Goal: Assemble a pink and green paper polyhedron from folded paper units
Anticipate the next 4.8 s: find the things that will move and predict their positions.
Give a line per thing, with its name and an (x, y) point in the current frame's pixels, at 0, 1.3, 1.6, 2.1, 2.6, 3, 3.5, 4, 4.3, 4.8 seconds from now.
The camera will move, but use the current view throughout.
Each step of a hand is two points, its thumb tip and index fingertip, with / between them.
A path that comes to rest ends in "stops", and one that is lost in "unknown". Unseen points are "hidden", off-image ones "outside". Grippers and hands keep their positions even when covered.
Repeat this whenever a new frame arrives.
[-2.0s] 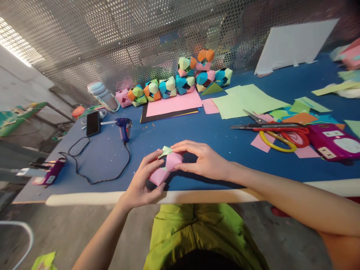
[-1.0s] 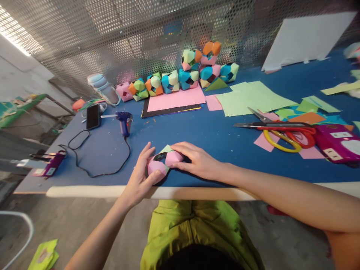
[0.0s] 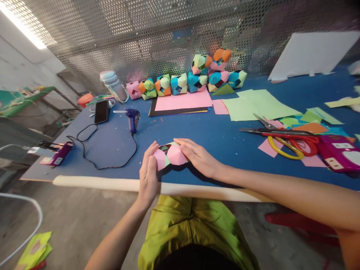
pink and green paper polyhedron: (169, 156) (184, 170) (183, 172) (183, 174) (181, 173) (182, 175) (183, 175) (182, 174) (182, 170) (183, 145)
left hand: (151, 156)/(159, 146) (165, 175)/(172, 157) (164, 179)/(170, 159) (166, 181)/(169, 162) (168, 181)/(165, 164) (172, 189)/(166, 168) (172, 188)/(167, 170) (171, 187)/(167, 166) (170, 176)/(170, 160) (170, 131)/(176, 138)
right hand: (180, 147)/(170, 141) (205, 167)/(190, 149) (204, 172)/(191, 154) (200, 173)/(190, 154) (195, 171)/(189, 156) (197, 171)/(191, 157) (199, 169)/(189, 158) (199, 170)/(189, 156) (198, 163)/(189, 152) (188, 132)/(187, 139)

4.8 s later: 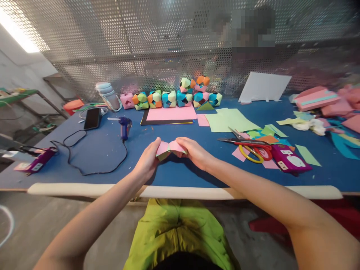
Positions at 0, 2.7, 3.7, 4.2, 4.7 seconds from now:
pink and green paper polyhedron: (171, 150) (163, 110) stops
left hand: (161, 137)/(166, 144) (189, 129)/(188, 131) (192, 130)/(186, 132) (192, 129)/(185, 133) (191, 129)/(187, 134)

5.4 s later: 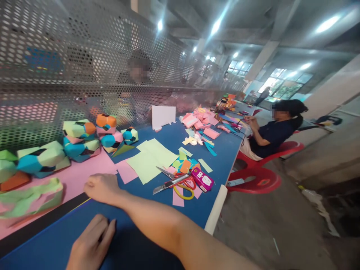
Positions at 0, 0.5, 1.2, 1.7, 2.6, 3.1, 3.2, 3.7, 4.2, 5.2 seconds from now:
left hand: (115, 221)/(109, 239) (118, 223)/(110, 240) (109, 221)/(101, 239) (107, 226)/(105, 240) (115, 225)/(113, 238) (121, 255)/(113, 259) outside outside outside unknown
right hand: (87, 185)/(90, 190) (88, 185)/(89, 189) (84, 179)/(89, 184) (79, 179)/(89, 186) (79, 184)/(88, 193) (84, 181)/(94, 188) (84, 181)/(95, 187) (84, 185)/(99, 188) outside outside

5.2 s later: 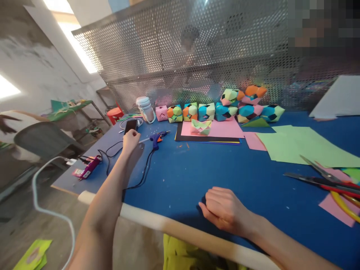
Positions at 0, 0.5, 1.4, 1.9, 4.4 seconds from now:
left hand: (139, 135)/(140, 137) (158, 140)/(154, 138) (156, 139)/(152, 136) (159, 141)/(153, 138) unknown
right hand: (201, 203)/(212, 218) (200, 203)/(209, 216) (199, 203)/(207, 213) (199, 202)/(207, 212) (195, 192)/(197, 195)

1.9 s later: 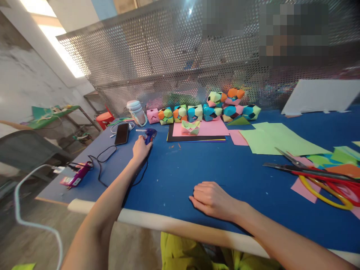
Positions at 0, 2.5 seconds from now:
right hand: (191, 196)/(200, 205) (187, 187)/(189, 189)

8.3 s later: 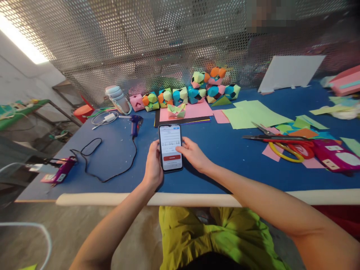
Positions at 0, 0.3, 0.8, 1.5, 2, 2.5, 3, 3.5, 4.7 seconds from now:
left hand: (156, 140)/(165, 140) (150, 139)/(159, 140) (146, 140)/(156, 141) (147, 140)/(156, 141) (149, 140)/(158, 140) stops
right hand: (175, 149)/(174, 143) (184, 140)/(179, 139) (179, 144)/(180, 144) (179, 145)/(179, 141) (174, 158)/(170, 152) (174, 158)/(171, 152) (174, 154)/(173, 153) (175, 151)/(175, 149) (177, 155)/(173, 150)

